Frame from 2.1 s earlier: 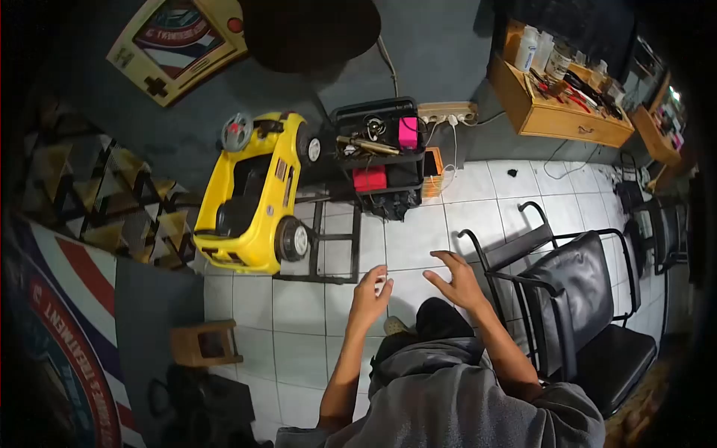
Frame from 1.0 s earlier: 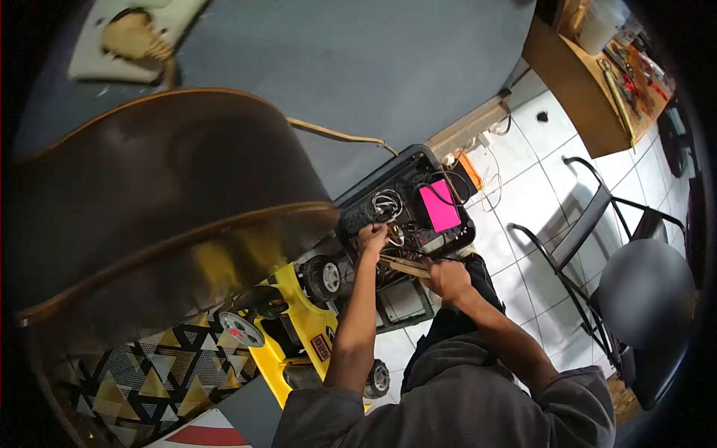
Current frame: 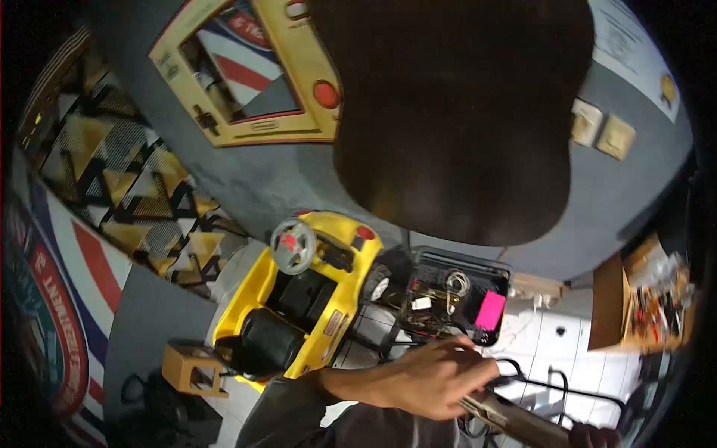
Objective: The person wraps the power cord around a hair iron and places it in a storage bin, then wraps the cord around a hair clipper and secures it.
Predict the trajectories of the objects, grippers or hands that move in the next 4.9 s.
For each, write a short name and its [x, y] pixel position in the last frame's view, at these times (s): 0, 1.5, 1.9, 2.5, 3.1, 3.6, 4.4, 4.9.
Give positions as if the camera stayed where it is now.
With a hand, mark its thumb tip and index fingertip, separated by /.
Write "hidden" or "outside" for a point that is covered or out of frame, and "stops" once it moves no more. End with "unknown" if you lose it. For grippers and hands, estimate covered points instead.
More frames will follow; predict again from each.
gold hair iron with black cord: [518, 422] hidden outside outside outside outside outside outside

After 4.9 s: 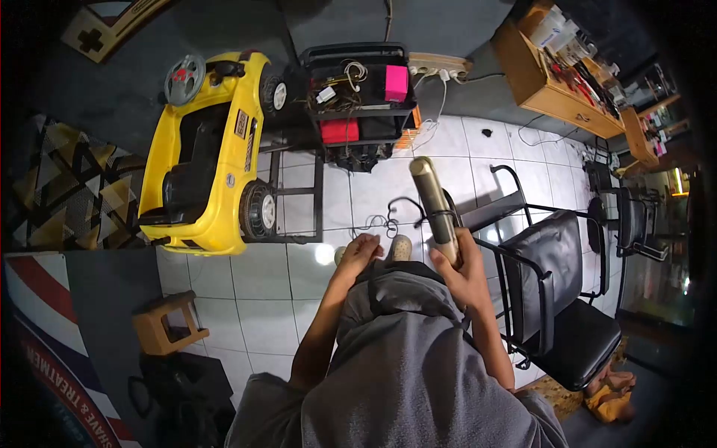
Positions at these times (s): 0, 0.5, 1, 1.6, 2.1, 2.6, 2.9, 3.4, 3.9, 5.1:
gold hair iron with black cord: [439, 224] [411, 215] [404, 279] [390, 239] [410, 278] [437, 296] [418, 279] [413, 296] [398, 223] [405, 257]
left hand: [377, 242]/[379, 245] [425, 199]/[405, 183] [429, 284]/[415, 220] [409, 214]/[405, 237] [426, 283]/[432, 255] [459, 295]/[453, 299] [450, 265]/[454, 267] [439, 283]/[442, 288] [431, 225]/[420, 226] [449, 276]/[441, 244]
right hand: [433, 252]/[443, 241] [454, 223]/[448, 218] [440, 198]/[441, 198] [379, 295]/[371, 273] [489, 270]/[481, 268] [509, 221]/[502, 206] [468, 251]/[462, 251] [490, 214]/[498, 208] [436, 241]/[432, 243] [446, 235]/[440, 235]

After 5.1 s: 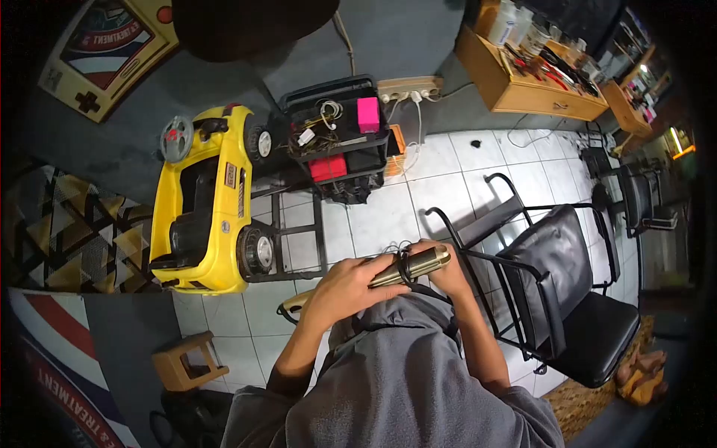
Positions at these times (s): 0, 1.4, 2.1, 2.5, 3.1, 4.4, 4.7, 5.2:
gold hair iron with black cord: [367, 280] [393, 310] [341, 268] [371, 299] [355, 284] [322, 321] [320, 325] [302, 282]
left hand: [405, 293]/[396, 264] [408, 317]/[404, 298] [357, 260]/[346, 252] [392, 309]/[394, 291] [373, 296]/[370, 257] [347, 333]/[351, 308] [328, 338]/[335, 315] [314, 291]/[311, 265]
right hand: [410, 255]/[406, 255] [409, 258]/[408, 255] [440, 309]/[444, 304] [419, 246]/[425, 240] [400, 261]/[403, 264] [354, 265]/[361, 254] [343, 283]/[350, 282] [398, 282]/[402, 280]

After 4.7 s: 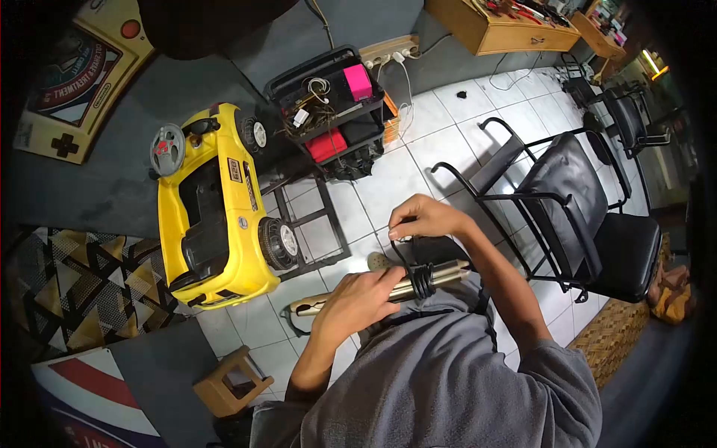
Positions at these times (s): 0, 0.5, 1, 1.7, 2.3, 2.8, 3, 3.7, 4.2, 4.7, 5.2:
gold hair iron with black cord: [381, 290] [350, 249] [444, 190] [492, 221] [427, 203] [472, 217] [450, 224] [405, 221] [384, 219] [422, 211] [462, 233]
left hand: [395, 301]/[397, 273] [368, 254]/[356, 228] [444, 202]/[429, 178] [499, 236]/[486, 199] [432, 211]/[407, 189] [480, 233]/[484, 193] [466, 236]/[469, 193] [421, 228]/[392, 198] [401, 223]/[370, 204] [434, 222]/[414, 196] [479, 240]/[470, 206]
right hand: [393, 239]/[398, 238] [447, 224]/[449, 223] [517, 192]/[511, 186] [471, 171]/[464, 172] [516, 180]/[509, 181] [459, 137]/[457, 135] [441, 162]/[440, 164] [422, 212]/[430, 215] [444, 203]/[446, 200] [491, 182]/[481, 171] [465, 186]/[462, 182]

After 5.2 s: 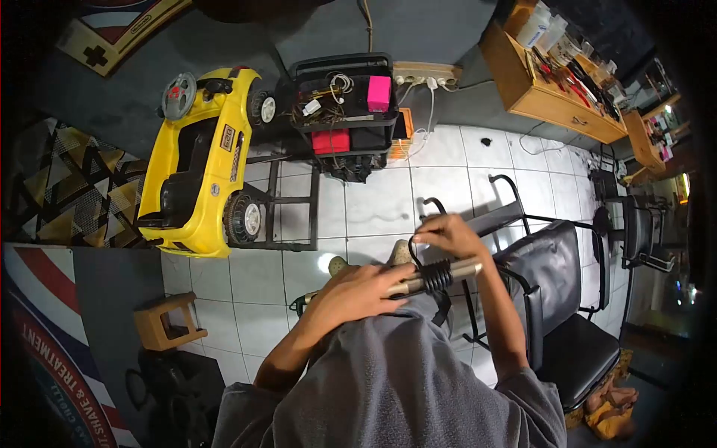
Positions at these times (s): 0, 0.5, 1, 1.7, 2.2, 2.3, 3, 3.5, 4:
gold hair iron with black cord: [392, 286] [320, 232] [346, 269] [347, 258] [302, 235] [321, 251] [364, 281] [331, 238] [347, 249]
left hand: [400, 301]/[407, 265] [339, 245]/[324, 220] [360, 280]/[360, 253] [353, 273]/[340, 243] [322, 242]/[309, 222] [338, 257]/[328, 235] [364, 296]/[365, 257] [336, 256]/[318, 223] [351, 264]/[336, 229]
right hand: [420, 241]/[419, 236] [420, 283]/[421, 276] [396, 240]/[400, 230] [387, 267]/[385, 273] [395, 283]/[390, 270] [394, 261]/[390, 248] [372, 252]/[370, 254] [351, 266]/[352, 253] [376, 240]/[370, 259]

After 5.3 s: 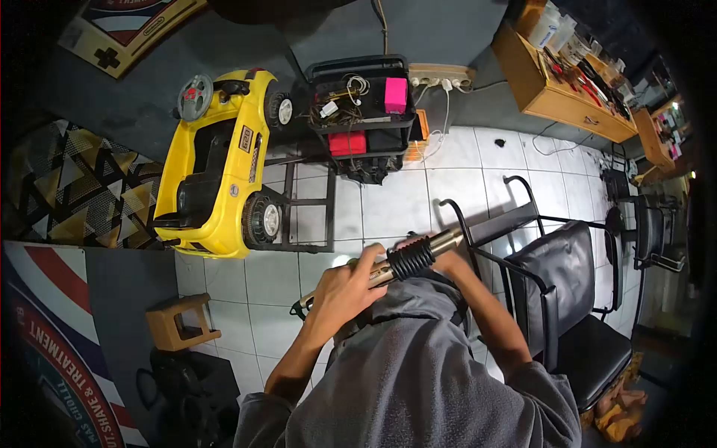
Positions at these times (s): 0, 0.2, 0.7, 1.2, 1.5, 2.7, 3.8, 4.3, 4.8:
gold hair iron with black cord: [383, 272] [371, 252] [340, 244] [381, 288] [363, 270] [352, 292] [346, 179] [425, 172] [396, 144]
left hand: [383, 287]/[378, 255] [374, 267]/[361, 240] [349, 256]/[340, 236] [384, 304]/[384, 280] [360, 288]/[351, 256] [346, 307]/[334, 285] [352, 196]/[340, 184] [415, 195]/[415, 173] [405, 148]/[387, 127]
right hand: [404, 253]/[402, 247] [392, 278]/[390, 280] [416, 278]/[416, 267] [392, 224]/[392, 217] [382, 267]/[384, 273] [356, 244]/[358, 242] [422, 222]/[427, 221] [418, 123]/[416, 117] [424, 176]/[417, 182]

